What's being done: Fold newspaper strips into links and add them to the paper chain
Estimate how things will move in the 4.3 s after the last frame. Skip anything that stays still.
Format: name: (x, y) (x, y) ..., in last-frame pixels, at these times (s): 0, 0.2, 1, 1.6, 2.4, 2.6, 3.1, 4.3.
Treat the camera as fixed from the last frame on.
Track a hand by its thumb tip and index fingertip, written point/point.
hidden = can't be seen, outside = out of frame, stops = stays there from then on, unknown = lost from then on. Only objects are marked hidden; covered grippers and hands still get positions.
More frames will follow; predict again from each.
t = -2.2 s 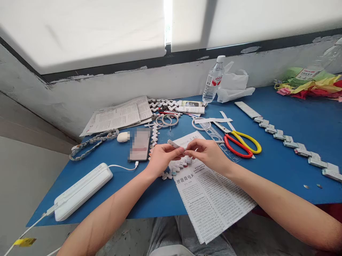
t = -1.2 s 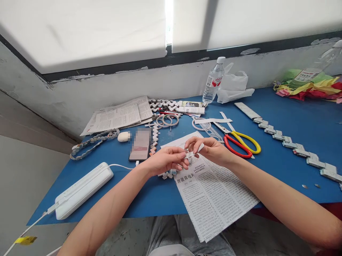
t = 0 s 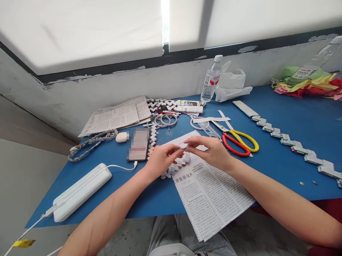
folded newspaper strip: (183, 146) (183, 146) (182, 145) (187, 147) (182, 145) (181, 146) (190, 136) (183, 143)
zigzag newspaper chain: (168, 173) (168, 173) (168, 173) (168, 173) (168, 173) (168, 173) (150, 162) (168, 167)
left hand: (185, 151)/(184, 152) (184, 151)/(185, 153) (183, 147)/(189, 145) (188, 150)/(189, 148) (180, 148)/(179, 154) (181, 145)/(182, 153) (187, 155)/(184, 160) (178, 143)/(181, 141)
right hand: (188, 149)/(183, 144) (187, 150)/(183, 146) (186, 152)/(179, 149) (188, 148)/(183, 145) (182, 151)/(178, 145) (183, 149)/(180, 146) (190, 139)/(187, 134) (184, 146)/(182, 147)

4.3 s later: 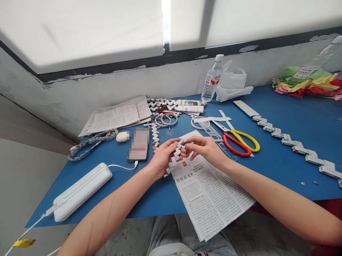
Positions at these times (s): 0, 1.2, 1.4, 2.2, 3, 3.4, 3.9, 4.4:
folded newspaper strip: (184, 142) (186, 143) (188, 145) (188, 148) (181, 144) (182, 147) (187, 147) (183, 147)
zigzag newspaper chain: (170, 166) (176, 162) (177, 162) (154, 145) (167, 173) stops
left hand: (179, 143)/(182, 141) (182, 145)/(186, 141) (182, 147)/(187, 143) (190, 154)/(188, 151) (182, 142)/(179, 145) (182, 145)/(180, 146) (185, 149)/(182, 148) (183, 145)/(182, 145)
right hand: (185, 145)/(183, 147) (185, 145)/(181, 144) (190, 148)/(186, 145) (192, 149)/(186, 147) (188, 148)/(181, 141) (187, 151)/(180, 144) (184, 156)/(180, 147) (186, 147)/(186, 146)

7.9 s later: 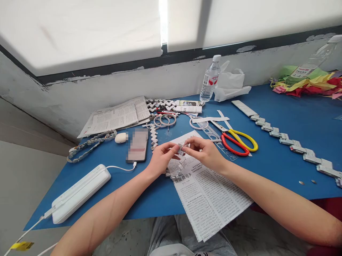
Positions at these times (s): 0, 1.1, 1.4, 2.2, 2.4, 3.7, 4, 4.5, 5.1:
left hand: (182, 147)/(181, 151) (184, 151)/(179, 149) (184, 151)/(179, 147) (179, 144)/(177, 147) (179, 145)/(176, 147) (182, 150)/(182, 145) (181, 152)/(185, 144) (184, 151)/(179, 135) (184, 148)/(184, 154)
right hand: (182, 149)/(185, 150) (182, 147)/(184, 148) (182, 147)/(184, 149) (185, 143)/(183, 142) (184, 144)/(183, 144) (183, 149)/(184, 145) (183, 148)/(184, 147) (186, 154)/(181, 144) (185, 156)/(181, 147)

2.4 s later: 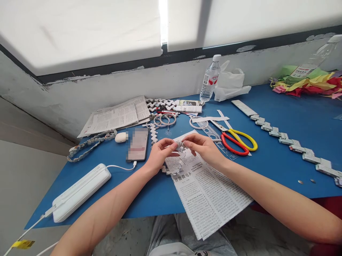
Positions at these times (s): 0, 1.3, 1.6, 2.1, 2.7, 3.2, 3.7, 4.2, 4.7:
folded newspaper strip: (180, 144) (182, 146) (182, 146) (183, 147) (184, 150) (186, 152) (188, 157) (188, 160) (191, 171)
zigzag newspaper chain: (168, 171) (169, 173) (170, 174) (169, 173) (168, 177) (165, 178) (165, 180) (164, 183) (160, 182)
left hand: (179, 144)/(176, 146) (182, 149)/(181, 144) (181, 152)/(185, 143) (184, 150)/(179, 134) (184, 147)/(184, 153) (188, 157)/(185, 158) (191, 161)/(184, 163) (191, 162)/(186, 165) (192, 176)/(180, 181)
right hand: (183, 143)/(182, 143) (183, 148)/(184, 145) (183, 148)/(184, 146) (186, 153)/(181, 143) (185, 156)/(181, 146) (188, 159)/(182, 149) (186, 165)/(185, 159) (191, 166)/(182, 159) (195, 174)/(187, 171)

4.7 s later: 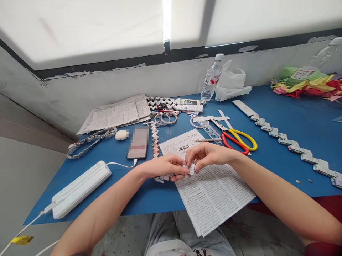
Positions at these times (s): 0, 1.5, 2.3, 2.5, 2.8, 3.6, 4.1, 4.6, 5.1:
folded newspaper strip: (206, 140) (198, 143) (179, 141) (174, 141) (177, 143) (180, 137) (183, 139) (190, 140) (191, 140)
left hand: (194, 174)/(181, 178) (185, 156)/(181, 154) (182, 144)/(182, 141) (182, 144)/(183, 149) (179, 142)/(179, 146) (183, 145)/(185, 145) (187, 150)/(186, 150) (189, 151)/(184, 151) (191, 151)/(185, 152)
right hand: (196, 172)/(188, 169) (197, 143)/(199, 143) (189, 145)/(188, 142) (188, 149)/(185, 143) (189, 165)/(178, 154) (184, 149)/(188, 148) (184, 148)/(186, 145) (186, 146)/(186, 147) (188, 143)/(189, 144)

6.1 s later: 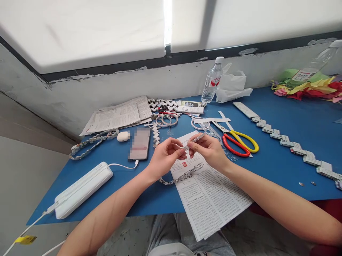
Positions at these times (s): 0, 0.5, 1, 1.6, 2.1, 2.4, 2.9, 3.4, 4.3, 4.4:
folded newspaper strip: (192, 142) (191, 146) (195, 145) (189, 148) (184, 149) (185, 148) (184, 145) (186, 147) stops
left hand: (188, 150)/(183, 148) (189, 153)/(188, 149) (186, 151)/(186, 147) (183, 147)/(183, 147) (183, 148)/(183, 148) (183, 149)/(185, 149) (180, 146)/(179, 145) (184, 150)/(184, 149) (181, 151)/(184, 151) (180, 151)/(183, 150)
right hand: (188, 145)/(190, 145) (187, 150)/(188, 149) (193, 154)/(192, 147) (196, 152)/(191, 153) (189, 155)/(190, 157) (187, 152)/(185, 149) (190, 149)/(189, 147) (193, 149)/(187, 150) (191, 153)/(189, 149) (191, 153)/(190, 148)

